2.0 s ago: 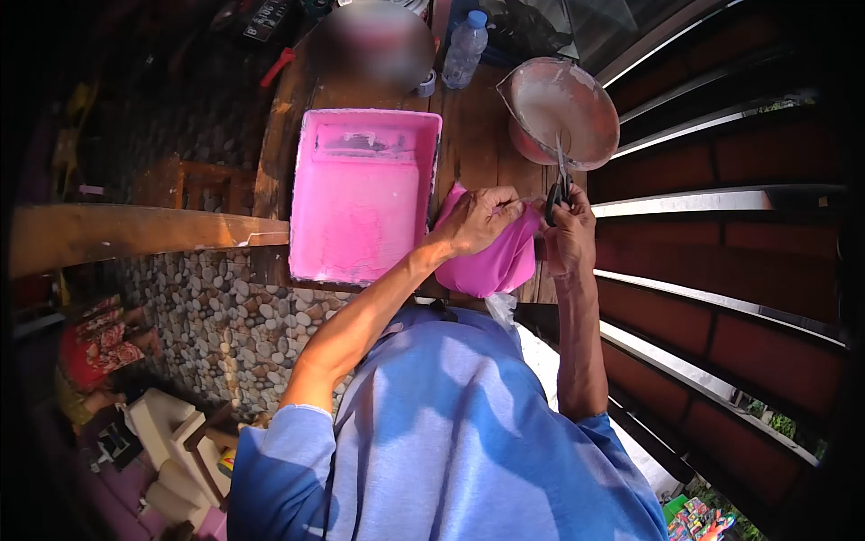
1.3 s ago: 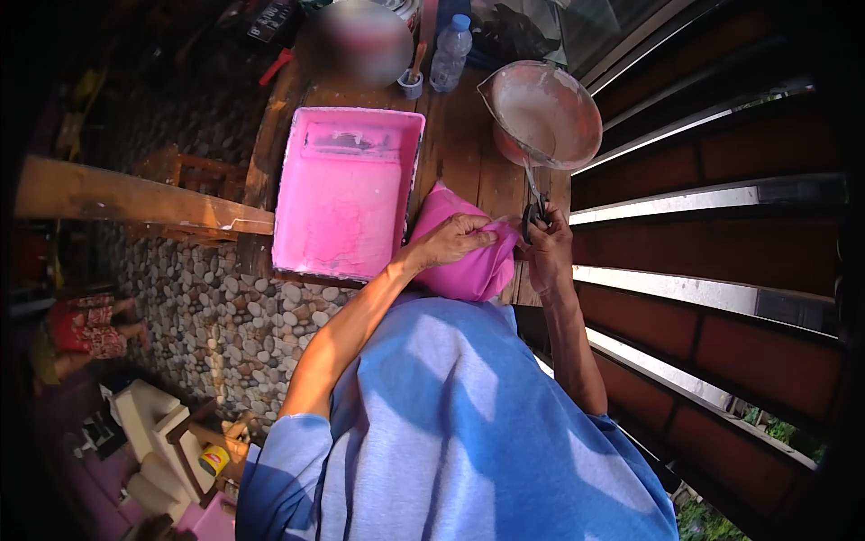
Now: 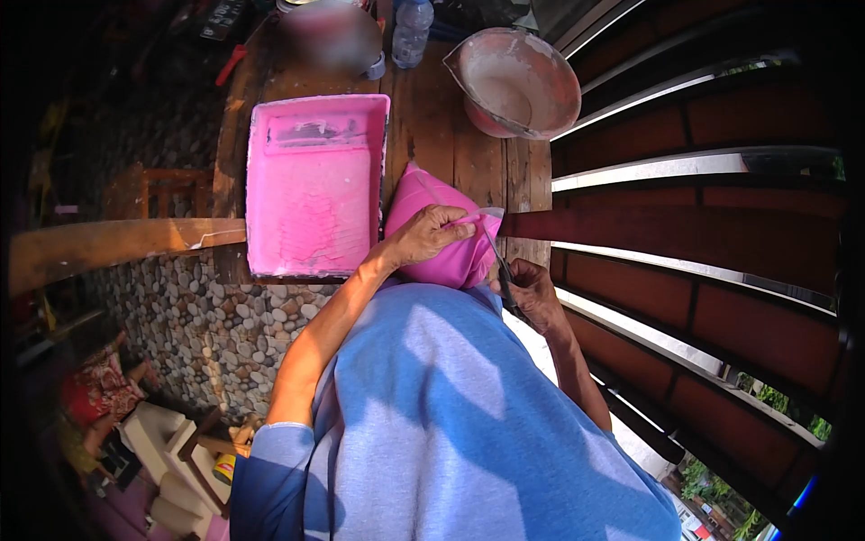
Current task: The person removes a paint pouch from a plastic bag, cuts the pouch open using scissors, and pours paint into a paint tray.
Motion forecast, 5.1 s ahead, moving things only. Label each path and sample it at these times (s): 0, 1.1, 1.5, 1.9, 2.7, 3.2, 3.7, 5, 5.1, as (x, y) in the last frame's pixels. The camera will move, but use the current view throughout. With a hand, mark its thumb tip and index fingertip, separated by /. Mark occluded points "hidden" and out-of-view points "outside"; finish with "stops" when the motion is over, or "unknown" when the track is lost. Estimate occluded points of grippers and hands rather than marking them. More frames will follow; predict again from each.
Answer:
pink paint pouch: (441, 233) (439, 230) (441, 226) (448, 228) (454, 236) (453, 240) (451, 240) (457, 311) (460, 301)
black-handled scissors: (501, 264) (501, 246) (511, 267) (520, 264) (512, 260) stops
left hand: (473, 229)/(464, 237) (476, 234)/(471, 238) (474, 235)/(475, 230) (475, 235)/(464, 239) (479, 234)/(464, 240) (480, 229)/(476, 222) (458, 223)/(436, 234) (457, 311)/(449, 309) (455, 303)/(444, 311)
right hand: (490, 284)/(504, 283) (487, 259)/(503, 265) (506, 282)/(515, 291) (514, 275)/(531, 265) (481, 262)/(499, 246) (500, 243)/(499, 244) (489, 223)/(492, 221) (478, 287)/(479, 283) (475, 275)/(477, 270)

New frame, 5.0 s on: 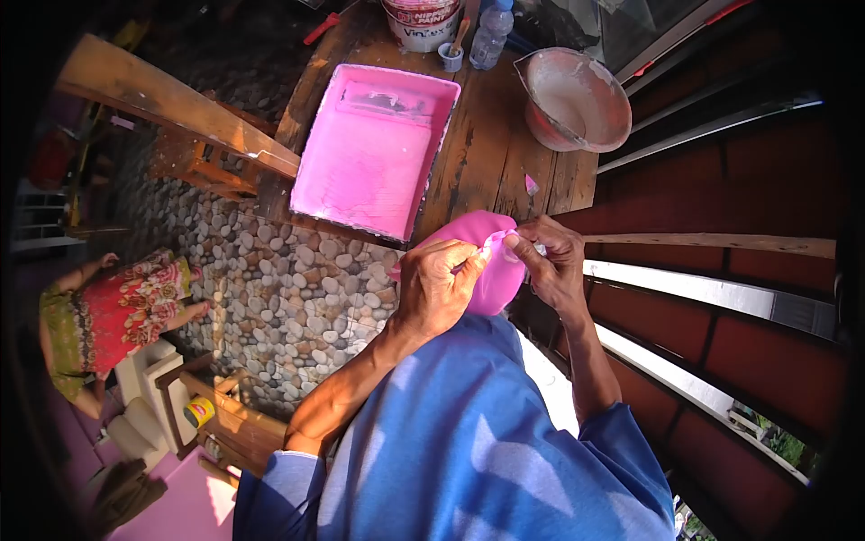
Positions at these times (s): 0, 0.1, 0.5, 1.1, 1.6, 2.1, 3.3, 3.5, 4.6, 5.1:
pink paint pouch: (482, 257) (488, 245) (494, 166) (477, 128) (462, 147) (465, 164) (469, 167) (456, 160) (449, 140) (445, 140)
left hand: (483, 254)/(475, 254) (483, 241)/(470, 250) (477, 152)/(470, 174) (475, 115)/(464, 141) (457, 172)/(437, 161) (453, 237)/(430, 222) (540, 225)/(538, 228) (537, 204)/(541, 202) (508, 144)/(493, 160) (496, 130)/(494, 155)
right hand: (508, 238)/(509, 237) (507, 225)/(510, 223) (492, 138)/(495, 136) (467, 156)/(487, 128) (480, 140)/(476, 124) (488, 134)/(490, 134) (459, 112)/(459, 108) (444, 112)/(440, 109) (443, 96)/(445, 94) (439, 98)/(439, 94)

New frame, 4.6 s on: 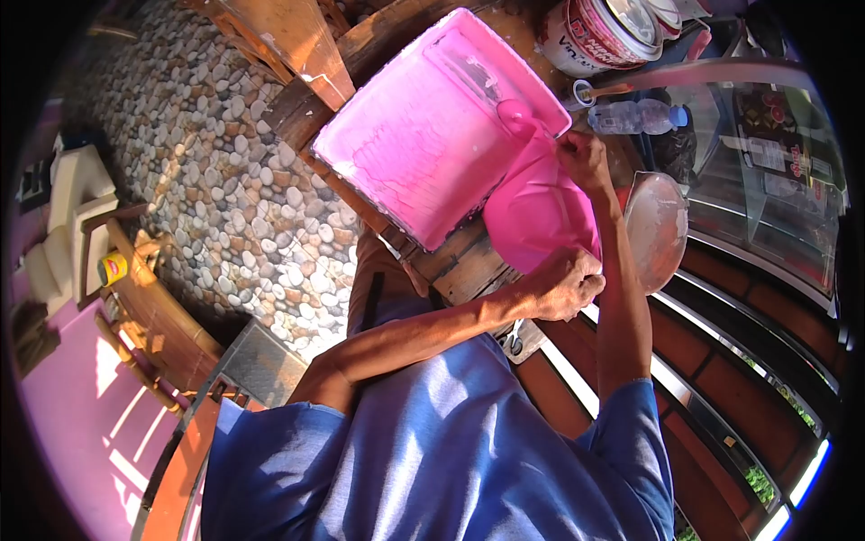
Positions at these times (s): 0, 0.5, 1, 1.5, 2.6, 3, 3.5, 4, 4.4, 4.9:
pink paint pouch: (539, 211) (536, 208) (533, 202) (531, 202) (529, 201) (529, 200) (528, 199) (521, 206) stops
left hand: (597, 286)/(575, 292) (600, 271)/(579, 288) (598, 260)/(579, 280) (599, 256)/(578, 277) (593, 247)/(572, 269) (590, 244)/(569, 265) (588, 243)/(563, 263) (563, 275)/(543, 280) (563, 272)/(544, 286) (561, 263)/(543, 280)
right hand: (559, 147)/(561, 145) (552, 143)/(554, 139) (548, 140)/(550, 138) (549, 142)/(550, 139) (547, 140)/(548, 137) (544, 139)/(546, 137) (544, 139)/(547, 136) (547, 143)/(551, 146) (549, 147)/(550, 147) (539, 141)/(543, 143)

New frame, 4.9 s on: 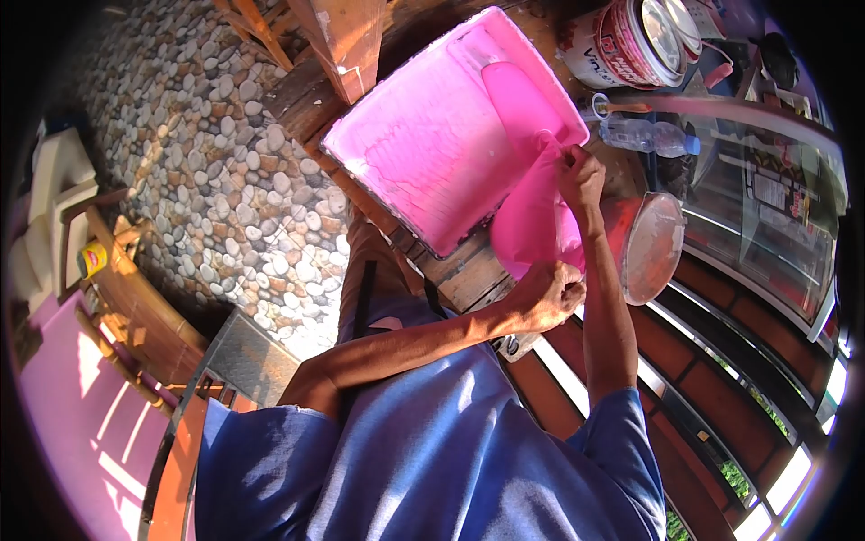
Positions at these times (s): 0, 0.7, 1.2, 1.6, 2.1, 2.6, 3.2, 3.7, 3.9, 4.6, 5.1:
pink paint pouch: (535, 219) (534, 221) (533, 228) (532, 233) (536, 250) (556, 275) (557, 273) (560, 268) (563, 267) (627, 304) (616, 271)
left hand: (581, 284)/(563, 299) (574, 286)/(556, 300) (558, 296)/(545, 304) (542, 306)/(530, 309) (507, 304)/(496, 304) (540, 271)/(553, 247) (561, 222)/(571, 212) (581, 222)/(583, 223) (585, 225)/(582, 221) (651, 276)/(648, 272) (646, 239)/(647, 236)
right hand: (560, 155)/(562, 156) (556, 149)/(563, 149) (570, 159)/(568, 157) (582, 180)/(577, 178) (582, 236)/(576, 235) (584, 280)/(577, 276) (584, 274)/(578, 271) (586, 281)/(581, 281) (589, 281)/(582, 281) (634, 342)/(631, 342) (630, 296)/(628, 295)

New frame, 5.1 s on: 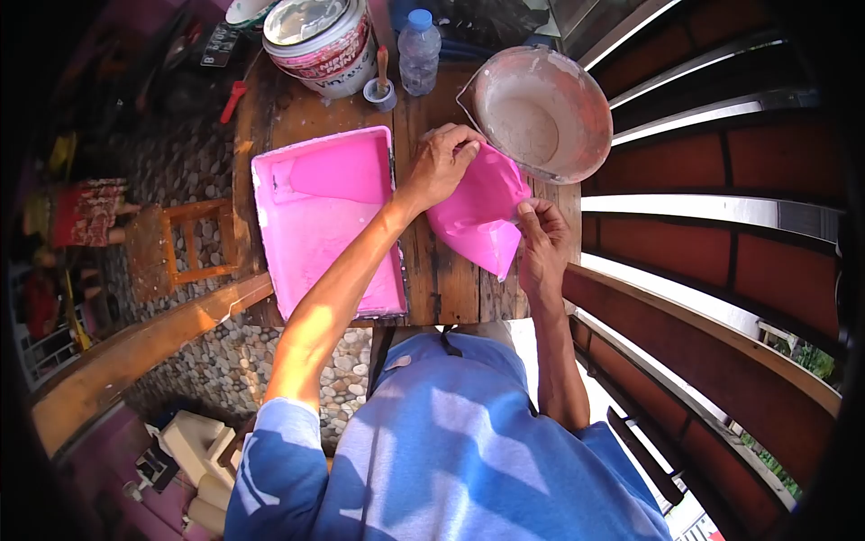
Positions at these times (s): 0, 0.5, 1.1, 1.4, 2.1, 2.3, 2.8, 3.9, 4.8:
pink paint pouch: (480, 207) (464, 203) (460, 206) (463, 207) (463, 209) (460, 209) (460, 210) (465, 206) (475, 198)
pink paint tray: (330, 220) (330, 220) (330, 220) (336, 228) (321, 238) (318, 241) (335, 240) (344, 226) (344, 226)
paint-stained reddish bucket: (541, 115) (541, 115) (541, 115) (541, 115) (541, 115) (541, 115) (541, 115) (541, 115) (571, 128)
left hand: (475, 147)/(477, 141) (443, 241)/(442, 245) (385, 311)/(384, 322) (365, 303)/(375, 299) (352, 321)/(356, 315) (341, 323)/(347, 324) (373, 324)/(374, 318) (453, 142)/(461, 124) (452, 142)/(453, 144)
right hand: (523, 204)/(521, 205) (505, 196)/(503, 197) (509, 190)/(506, 193) (512, 189)/(509, 193) (511, 188)/(511, 193) (508, 187)/(508, 192) (506, 188)/(504, 192) (492, 194)/(488, 198) (567, 174)/(558, 170)

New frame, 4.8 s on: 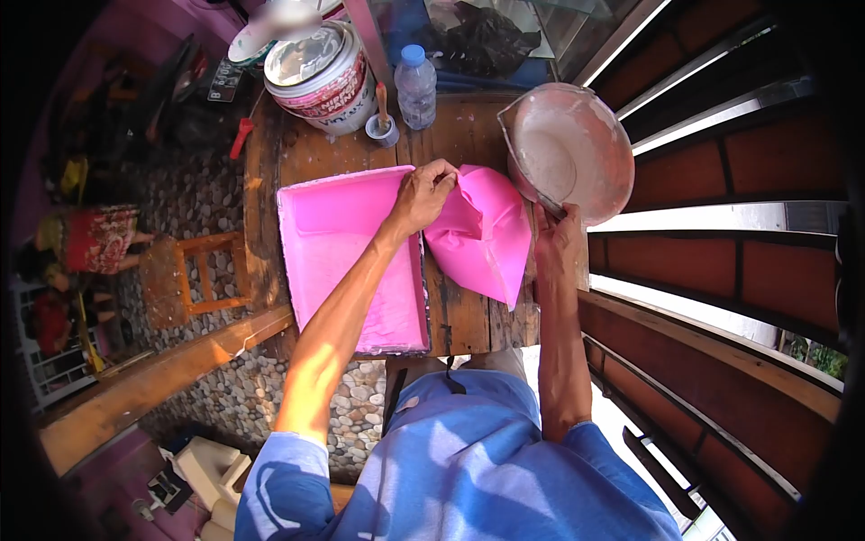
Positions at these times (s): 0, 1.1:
paint-stained reddish bucket: (570, 153) (591, 188)
left hand: (453, 176)/(454, 178) (462, 151)/(465, 154)
right hand: (569, 200)/(559, 196) (494, 209)/(491, 204)

